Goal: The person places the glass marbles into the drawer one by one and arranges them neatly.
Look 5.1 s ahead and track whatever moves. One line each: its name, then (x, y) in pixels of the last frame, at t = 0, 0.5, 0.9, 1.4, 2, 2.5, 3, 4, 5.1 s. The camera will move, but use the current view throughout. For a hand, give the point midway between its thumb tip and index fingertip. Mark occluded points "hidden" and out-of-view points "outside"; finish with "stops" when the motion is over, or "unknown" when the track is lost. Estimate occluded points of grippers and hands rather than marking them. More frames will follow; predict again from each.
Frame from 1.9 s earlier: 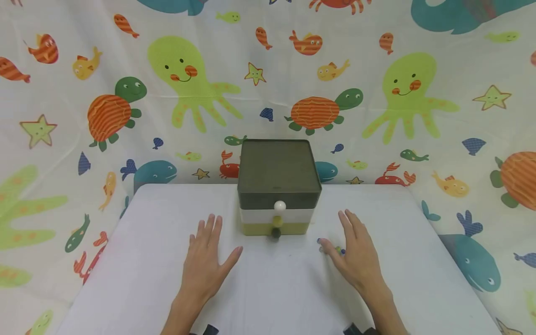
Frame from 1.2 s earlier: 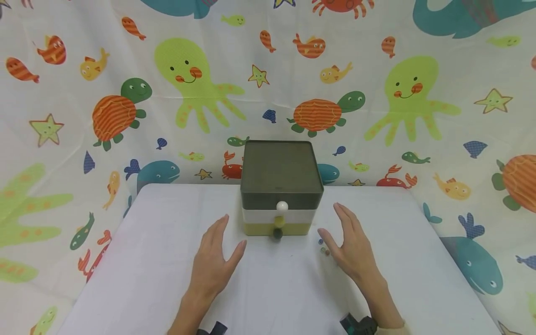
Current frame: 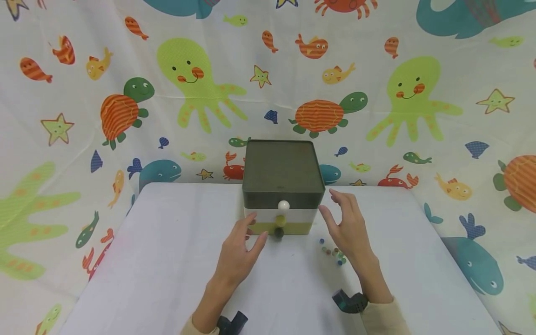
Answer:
dark green drawer with white knob: (284, 198) (284, 198) (284, 198) (284, 198) (284, 198) (284, 199) (284, 199) (283, 204) (285, 214)
left hand: (257, 225) (267, 225) (271, 222) (276, 217) (280, 212) (283, 210) (283, 209) (282, 215) (284, 229)

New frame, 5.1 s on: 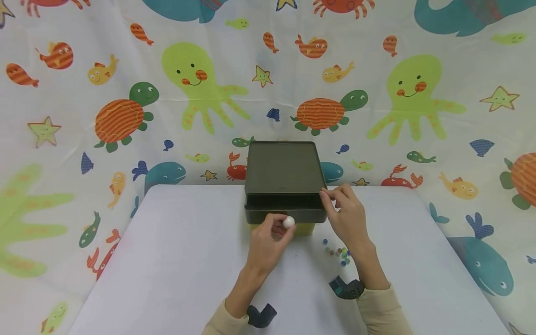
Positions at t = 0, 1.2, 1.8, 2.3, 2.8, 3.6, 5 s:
left hand: (286, 226) (293, 229) (283, 232) (269, 225) (252, 211) (233, 189) (242, 193)

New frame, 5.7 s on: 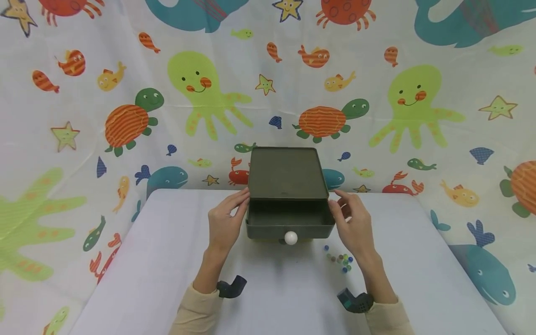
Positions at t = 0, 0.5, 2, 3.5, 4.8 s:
right hand: (329, 198) (333, 202) (330, 230) (319, 241) (321, 239)

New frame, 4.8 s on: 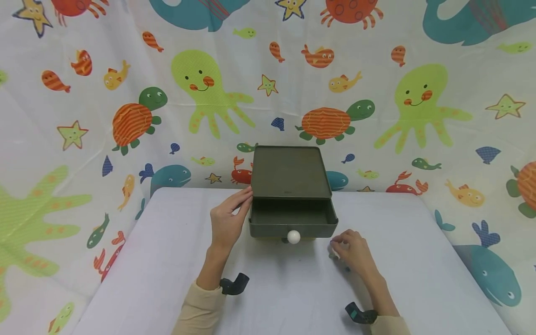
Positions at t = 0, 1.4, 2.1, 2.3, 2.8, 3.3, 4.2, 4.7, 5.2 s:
blue glass marble: (331, 243) (340, 227) (352, 222) (355, 219) (342, 216) (335, 220) (291, 223) stops
right hand: (329, 244) (337, 230) (348, 223) (351, 220) (338, 217) (328, 220) (331, 220) (339, 217) (346, 221)

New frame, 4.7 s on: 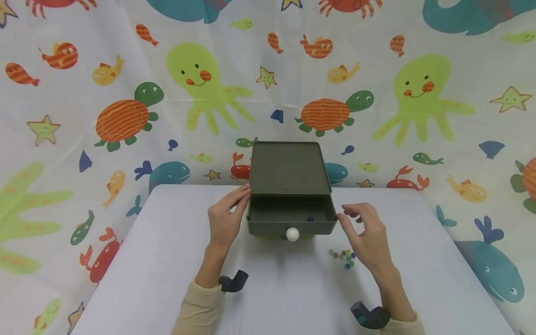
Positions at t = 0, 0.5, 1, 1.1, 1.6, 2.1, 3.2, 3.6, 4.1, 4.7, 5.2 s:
right hand: (337, 213) (344, 216) (342, 225) (341, 226) (337, 235) (333, 244) (331, 253) (330, 254) (329, 255) (332, 257) (334, 253)

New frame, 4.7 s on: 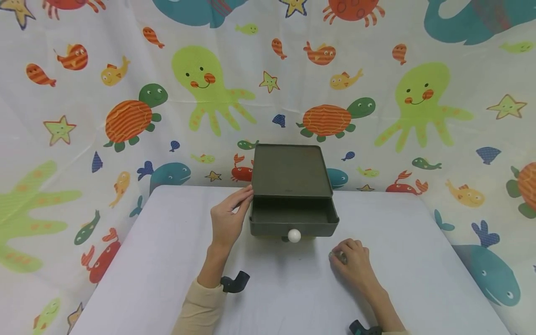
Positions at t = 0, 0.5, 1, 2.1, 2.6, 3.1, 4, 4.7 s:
pale clear glass marble: (332, 253) (333, 250) (335, 246) (340, 237) (345, 229) (346, 220) (335, 213) (318, 219)
right hand: (329, 257) (332, 253) (332, 250) (338, 239) (344, 232) (343, 224) (331, 217) (331, 218)

